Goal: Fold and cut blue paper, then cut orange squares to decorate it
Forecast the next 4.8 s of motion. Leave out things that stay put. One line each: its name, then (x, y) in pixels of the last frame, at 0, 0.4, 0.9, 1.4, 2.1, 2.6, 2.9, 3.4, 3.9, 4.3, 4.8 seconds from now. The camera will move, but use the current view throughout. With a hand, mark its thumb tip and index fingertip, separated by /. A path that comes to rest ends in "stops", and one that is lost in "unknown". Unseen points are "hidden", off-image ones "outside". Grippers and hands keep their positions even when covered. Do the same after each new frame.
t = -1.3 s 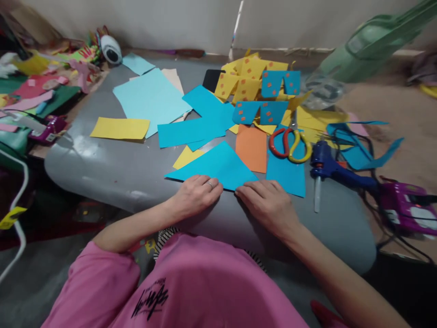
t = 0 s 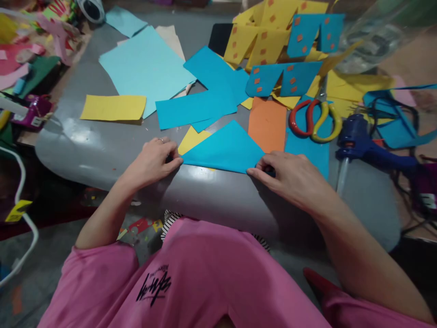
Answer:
left hand: (181, 158)/(174, 162) (186, 164)/(216, 162) (215, 181)/(226, 169) (235, 204)/(237, 169) (233, 204)/(235, 170) (234, 202)/(236, 169) (233, 206)/(226, 164) (184, 187)/(175, 150) (215, 170)/(215, 170) (223, 165)/(216, 168) (208, 156)/(201, 159)
right hand: (248, 168)/(262, 176) (248, 168)/(261, 175) (249, 167)/(260, 175) (258, 173)/(265, 176) (274, 172)/(287, 179) (263, 189)/(252, 172) (239, 193)/(239, 169) (238, 191)/(240, 170) (239, 182)/(239, 171) (236, 168)/(236, 169) (242, 161)/(250, 168)

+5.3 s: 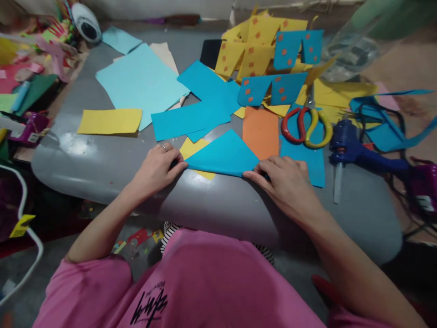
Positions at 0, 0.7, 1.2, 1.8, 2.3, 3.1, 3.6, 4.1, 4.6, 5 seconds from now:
blue paper triangle: (226, 156) (228, 152) (226, 154) (228, 155) (228, 156) (231, 153) (236, 153) (235, 153) (239, 156) (242, 160)
left hand: (187, 161)/(180, 164) (181, 164)/(206, 160) (220, 189)/(223, 166) (225, 198)/(225, 168) (225, 197)/(231, 170) (202, 191)/(198, 157) (230, 204)/(223, 169) (234, 206)/(231, 173) (207, 190)/(217, 167) (205, 187)/(216, 168)
right hand: (244, 171)/(254, 176) (246, 170)/(257, 175) (243, 167)/(256, 176) (260, 172)/(273, 181) (262, 181)/(252, 169) (232, 190)/(237, 174) (235, 191)/(240, 172) (236, 191)/(238, 170) (291, 178)/(286, 168) (289, 173)/(290, 179)

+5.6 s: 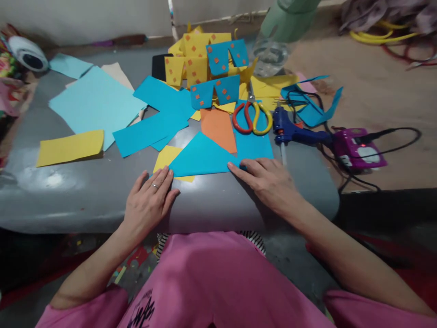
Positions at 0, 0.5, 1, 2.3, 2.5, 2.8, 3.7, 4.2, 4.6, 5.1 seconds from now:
blue paper triangle: (202, 157) (201, 153) (200, 156) (198, 110) (194, 116) (203, 123) (212, 119) (217, 142) (221, 144) (216, 146)
left hand: (171, 189)/(172, 171) (246, 215)/(232, 170) (179, 206)/(162, 168) (190, 98)/(197, 121) (186, 102)/(191, 121) (190, 109)/(188, 125) (206, 129)/(215, 131) (208, 129)/(198, 148) (211, 136)/(205, 148) (210, 135)/(203, 141)
right hand: (247, 172)/(229, 165) (246, 173)/(230, 165) (249, 173)/(230, 164) (219, 99)/(214, 93) (216, 125)/(202, 106) (209, 138)/(187, 143) (203, 133)/(216, 144) (211, 115)/(217, 108) (214, 115)/(218, 120) (212, 120)/(214, 117)

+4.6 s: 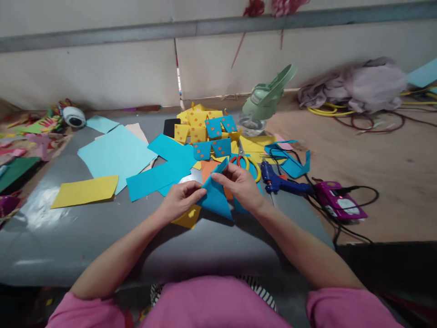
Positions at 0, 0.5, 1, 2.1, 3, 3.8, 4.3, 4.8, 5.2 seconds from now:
blue paper triangle: (216, 196) (213, 197) (209, 185) (210, 192) (209, 196) (201, 180) (186, 156) (198, 160) (195, 162)
left hand: (208, 189)/(203, 197) (207, 188)/(202, 190) (204, 188)/(201, 178) (207, 190)/(207, 193) (207, 191)/(206, 192) (196, 175)/(191, 182) (183, 163)/(181, 159) (200, 180)/(192, 177) (194, 171)/(186, 182)
right hand: (210, 175)/(213, 176) (209, 177)/(210, 173) (207, 178)/(211, 178) (204, 187)/(203, 188) (206, 186)/(202, 191) (202, 209)/(200, 210) (214, 189)/(211, 186) (198, 188)/(200, 193) (194, 192)/(202, 198)

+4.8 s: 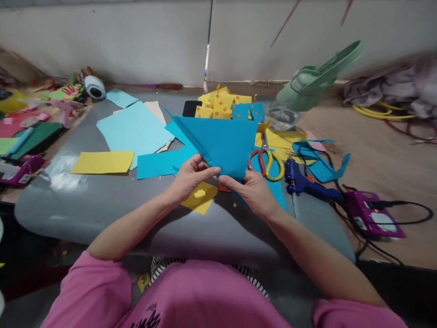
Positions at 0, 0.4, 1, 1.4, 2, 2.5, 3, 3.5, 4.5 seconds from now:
blue paper triangle: (222, 146) (218, 148) (216, 152) (225, 141) (217, 152) (222, 153) (222, 163) (234, 205) (235, 207)
left hand: (222, 167)/(212, 163) (216, 158)/(205, 168) (159, 114)/(165, 124) (214, 152)/(208, 161) (209, 152)/(197, 157) (216, 159)/(203, 163) (214, 155)/(205, 156) (230, 185)/(223, 183) (235, 193)/(221, 193)
right hand: (218, 176)/(218, 181) (214, 180)/(219, 188) (214, 186)/(221, 193) (220, 174)/(223, 181) (231, 169)/(224, 155) (231, 173)/(214, 174) (226, 182)/(210, 183) (237, 156)/(239, 165) (234, 156)/(246, 170)

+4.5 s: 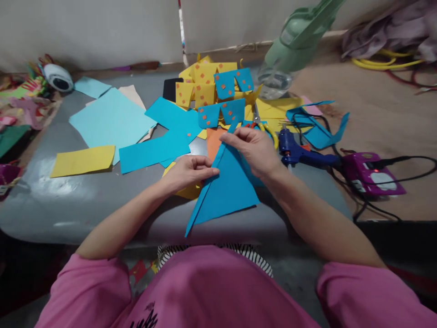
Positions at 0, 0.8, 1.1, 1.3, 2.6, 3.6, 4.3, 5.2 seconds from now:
blue paper triangle: (226, 187) (191, 110) (188, 115) (184, 117) (185, 121) (189, 137) (183, 108) (199, 134)
left hand: (224, 172)/(211, 175) (198, 131)/(194, 139) (201, 134)/(192, 142) (202, 134)/(193, 144) (204, 141)/(201, 149) (114, 98)/(138, 111) (187, 123)/(180, 141) (193, 134)/(184, 142)
right hand: (219, 132)/(235, 146) (203, 145)/(208, 155) (204, 146)/(212, 161) (203, 151)/(206, 161) (201, 156)/(204, 163) (203, 162)/(214, 169) (202, 156)/(212, 166) (211, 161)/(197, 164)

